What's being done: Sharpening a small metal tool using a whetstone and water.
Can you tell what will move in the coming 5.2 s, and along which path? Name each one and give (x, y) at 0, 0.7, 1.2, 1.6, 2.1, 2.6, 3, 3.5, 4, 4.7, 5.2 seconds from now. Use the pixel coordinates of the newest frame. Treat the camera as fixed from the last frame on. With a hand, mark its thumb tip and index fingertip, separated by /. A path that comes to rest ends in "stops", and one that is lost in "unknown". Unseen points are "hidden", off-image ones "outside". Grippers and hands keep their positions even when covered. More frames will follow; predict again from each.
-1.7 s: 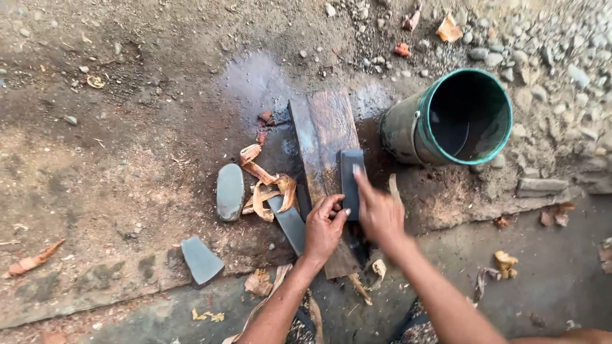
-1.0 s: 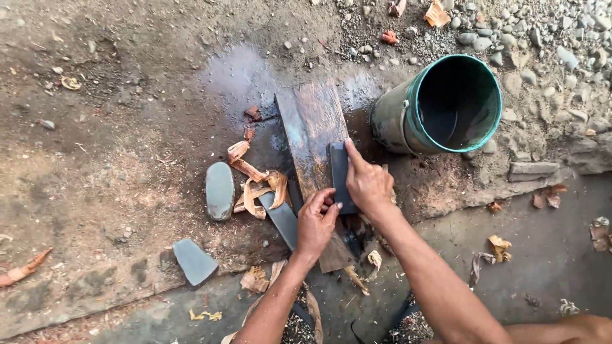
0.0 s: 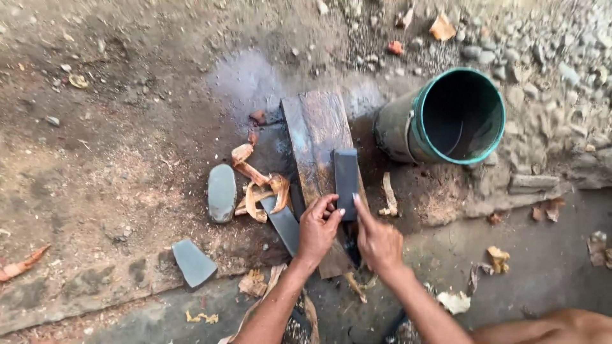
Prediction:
small thin metal blade tool: (356, 199) (349, 201) (352, 200) (359, 169) (345, 211) (343, 213) (349, 207) (354, 173) (354, 170) (352, 196) (356, 151)
left hand: (342, 212)/(338, 199) (340, 214)/(336, 200) (342, 213)/(338, 199) (339, 211)/(335, 197) (344, 206)/(344, 201) (337, 198)/(339, 203) (332, 203)/(336, 201) (338, 212)/(333, 199) stops
right hand: (360, 209)/(356, 187) (356, 213)/(350, 193) (360, 216)/(353, 195) (360, 175)/(356, 159) (354, 218)/(346, 202) (350, 221)/(342, 206) (357, 214)/(349, 198) (358, 187)/(356, 171) (357, 190)/(354, 173) (357, 202)/(355, 184) (359, 171)/(356, 156)

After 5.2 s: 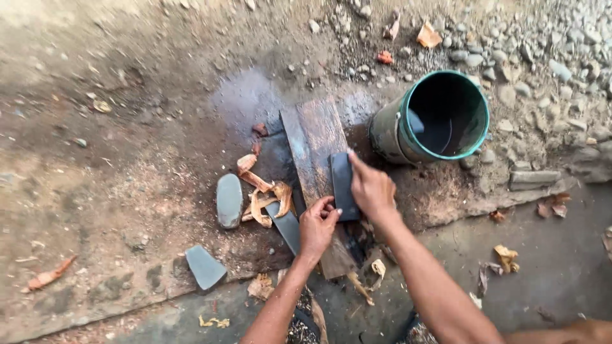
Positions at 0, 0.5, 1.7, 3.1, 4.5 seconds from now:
small thin metal blade tool: (351, 154) (379, 154) (415, 150) (421, 143) outside
left hand: (338, 211)/(333, 198) (365, 125)/(370, 122) (422, 121)/(418, 111) (415, 114)/(420, 110) outside
right hand: (355, 172)/(351, 159) (390, 150)/(379, 133) (423, 144)/(417, 132) (449, 155)/(431, 125) unknown

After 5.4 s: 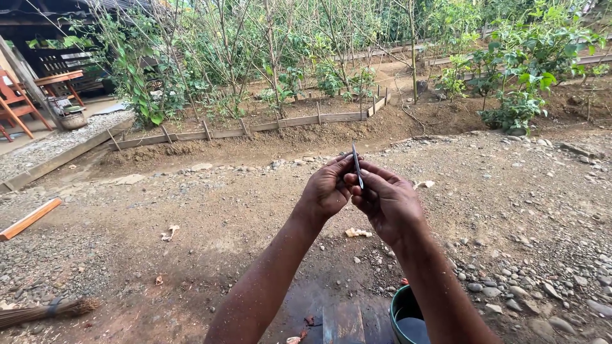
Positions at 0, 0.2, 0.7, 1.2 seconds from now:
small thin metal blade tool: (358, 167) (357, 168) (355, 171) (357, 217)
left hand: (347, 155)/(355, 155) (347, 157)/(355, 156) (346, 159)/(354, 157) (345, 212)/(349, 205)
right hand: (366, 172)/(355, 162) (366, 172)/(355, 163) (363, 179)/(354, 168) (377, 237)/(369, 232)

